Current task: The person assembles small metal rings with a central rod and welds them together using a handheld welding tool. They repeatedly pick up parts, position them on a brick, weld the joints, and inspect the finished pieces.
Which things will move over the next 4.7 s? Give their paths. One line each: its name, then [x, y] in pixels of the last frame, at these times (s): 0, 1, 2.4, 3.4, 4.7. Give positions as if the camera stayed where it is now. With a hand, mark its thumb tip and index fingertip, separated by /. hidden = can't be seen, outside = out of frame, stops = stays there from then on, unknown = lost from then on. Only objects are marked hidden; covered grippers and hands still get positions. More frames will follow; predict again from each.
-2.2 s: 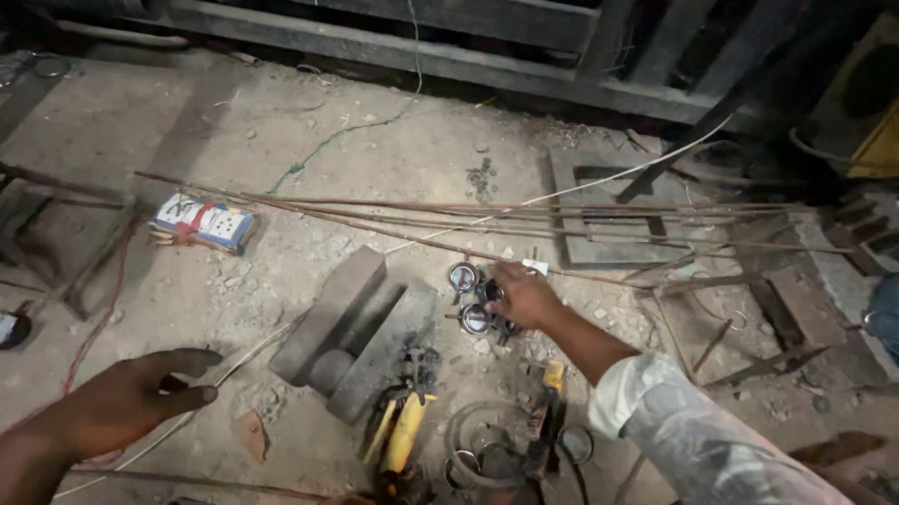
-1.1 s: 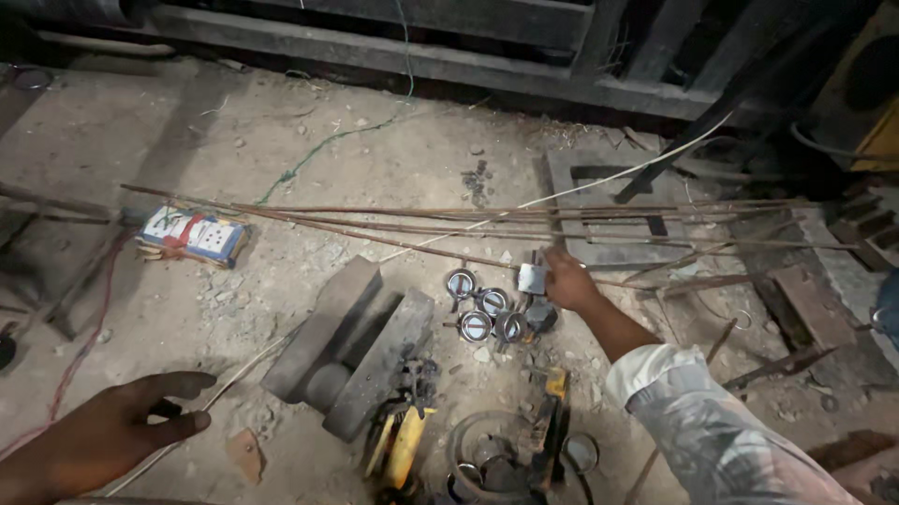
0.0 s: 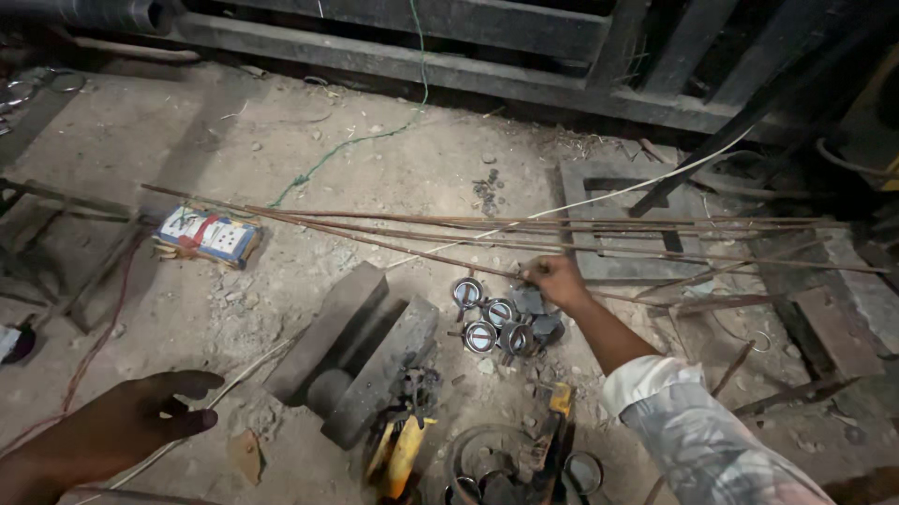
square-plated ring with rod: [546, 325] [546, 325] [553, 342] [558, 336] [558, 336]
left hand: [222, 412]/[224, 387] [208, 418]/[204, 392] [211, 421]/[207, 394] [205, 423]/[205, 398] [209, 424]/[209, 389]
right hand: [524, 273]/[524, 272] [556, 307]/[567, 296] [560, 314]/[561, 306] [594, 284]/[600, 287] [458, 342]/[455, 321]

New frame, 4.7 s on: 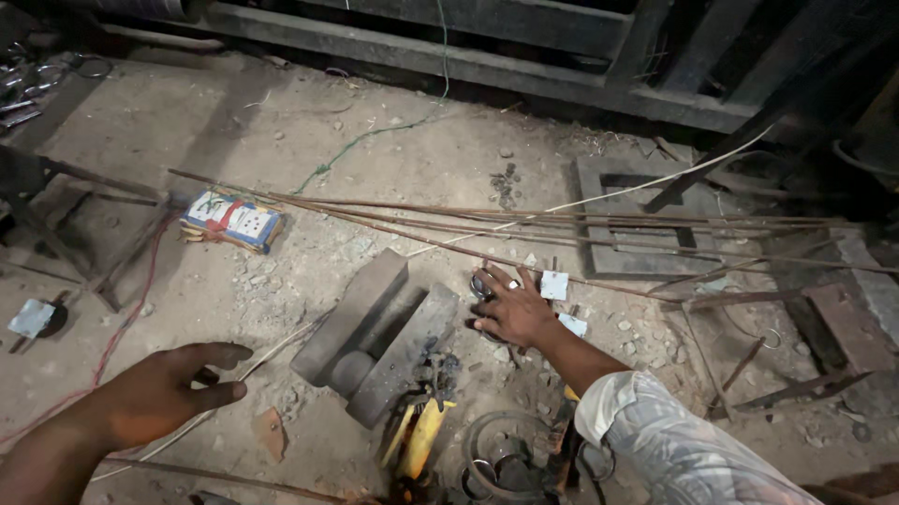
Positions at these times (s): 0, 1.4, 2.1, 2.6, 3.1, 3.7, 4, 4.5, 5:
metal cup with square base plate: [34, 318] [34, 318] [34, 318] [48, 297] [59, 302] [267, 313] [430, 414] [456, 376] [448, 368]
short rusty rod: [20, 344] [20, 344] [20, 344] [43, 273] [46, 279] [281, 336] [497, 487] hidden hidden
left hand: [249, 387]/[246, 357] [25, 409]/[35, 381] [55, 357]/[6, 330] [67, 304]/[21, 276] [67, 309]/[37, 287] [265, 357]/[264, 303] outside/[435, 412] [427, 438]/[425, 348] [412, 396]/[413, 364]
right hand: [476, 327]/[472, 308] [620, 395]/[590, 364] unknown

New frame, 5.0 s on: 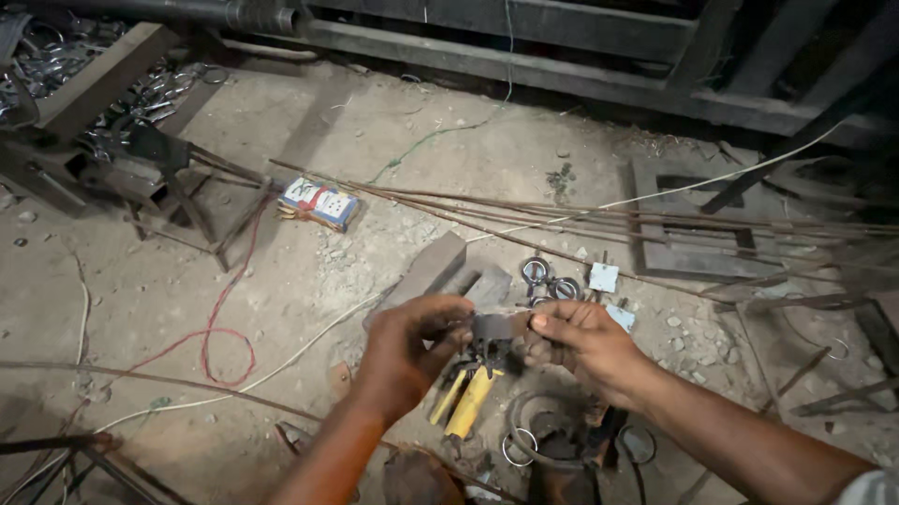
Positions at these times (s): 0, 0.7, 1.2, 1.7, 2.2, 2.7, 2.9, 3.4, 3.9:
right hand: [539, 317]/[529, 327] [533, 326]/[522, 335] [541, 314]/[528, 324] [542, 312]/[529, 327] [543, 311]/[528, 320] [541, 315]/[527, 318] [536, 325]/[524, 316] [534, 343]/[524, 317] [536, 338]/[527, 315]

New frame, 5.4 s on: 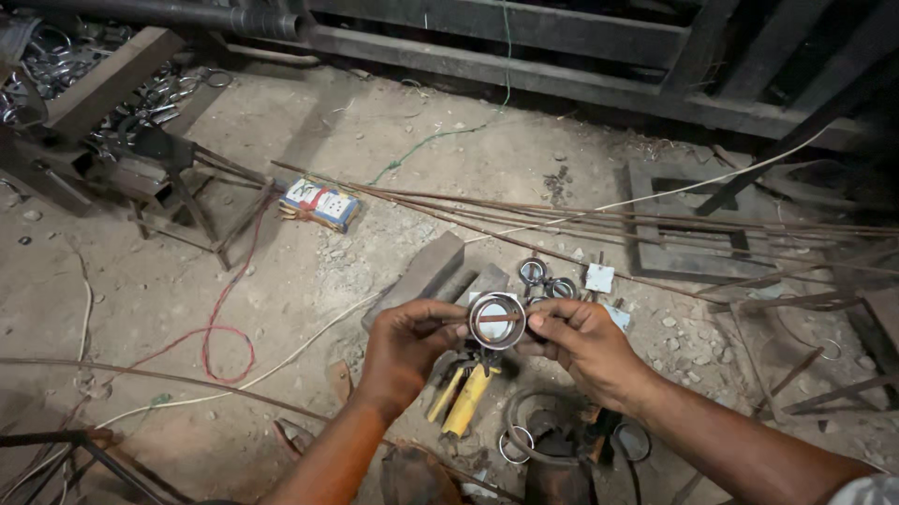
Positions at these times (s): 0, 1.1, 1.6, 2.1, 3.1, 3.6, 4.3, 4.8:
metal cup with square base plate: [496, 320] [492, 316] [512, 310] [519, 310] [524, 364] [528, 328] [533, 332] [536, 325]
short rusty rod: [497, 318] [492, 316] [509, 310] [514, 312] [526, 322] [531, 327] [540, 333] [536, 326]
left hand: [463, 334]/[469, 319] [459, 331]/[463, 316] [468, 327]/[468, 317] [470, 323]/[472, 309] [486, 383]/[496, 370] [484, 360]/[489, 347] [494, 351]/[502, 353] [488, 350]/[492, 339]
right hand: [538, 317]/[524, 317] [542, 326]/[525, 312] [533, 324]/[530, 299] [540, 321]/[532, 298] [522, 343]/[513, 344] [543, 317]/[524, 304] [541, 386]/[518, 302] [537, 370]/[524, 294]

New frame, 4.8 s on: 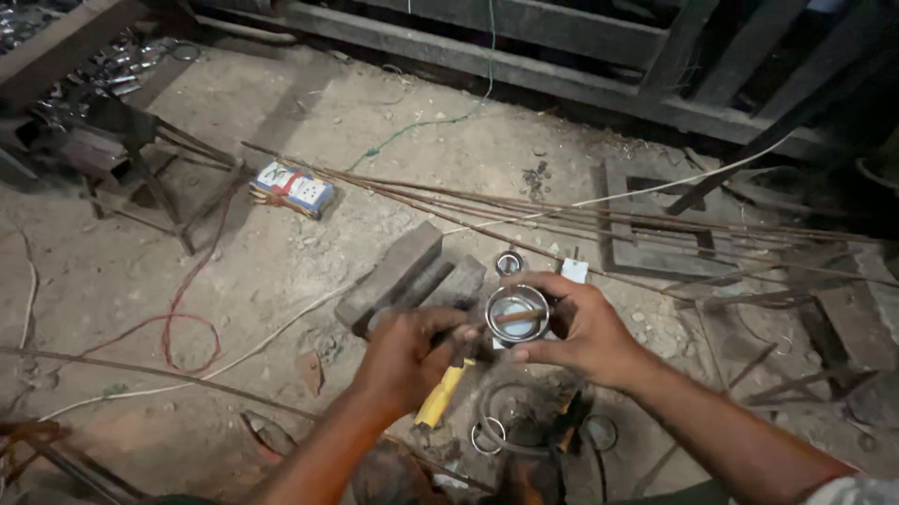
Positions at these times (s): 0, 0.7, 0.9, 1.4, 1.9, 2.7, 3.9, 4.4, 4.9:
metal cup with square base plate: [517, 316] [521, 323] [514, 326] [486, 316] [472, 308] [422, 312] [394, 288] [373, 376] [359, 412]
short rusty rod: [517, 317] [519, 322] [514, 327] [490, 316] [477, 302] hidden [437, 272] [489, 238] [480, 264]
left hand: [469, 340]/[473, 329] [471, 337]/[478, 334] [465, 341]/[472, 339] [473, 334]/[474, 291] [459, 311]/[454, 275] [382, 253]/[386, 240] [399, 277]/[410, 272] [367, 370]/[362, 363] [440, 270]/[454, 271]
right hand: [517, 360]/[506, 286] [515, 371]/[503, 286] [511, 376]/[504, 289] [515, 348]/[510, 282] [486, 316]/[483, 272] [420, 310]/[415, 287] [443, 264]/[441, 246] [539, 230]/[526, 231] [535, 228]/[515, 247]

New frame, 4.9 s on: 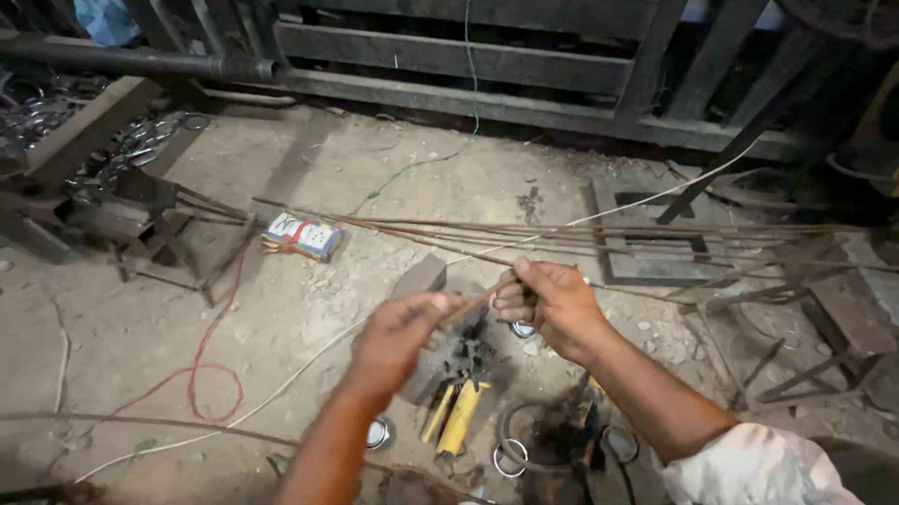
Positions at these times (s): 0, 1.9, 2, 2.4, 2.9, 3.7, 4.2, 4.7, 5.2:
short rusty rod: [476, 302] hidden hidden hidden hidden [450, 350] [443, 360] hidden hidden
hammer with wooden handle: hidden outside outside hidden hidden [514, 354] [491, 372] [482, 366] [484, 358]
right hand: [524, 263]/[508, 282] outside outside [748, 489]/[738, 503] [762, 390]/[752, 399] [520, 382]/[536, 386] [488, 386]/[510, 390] [477, 379]/[505, 378] [485, 376]/[514, 381]

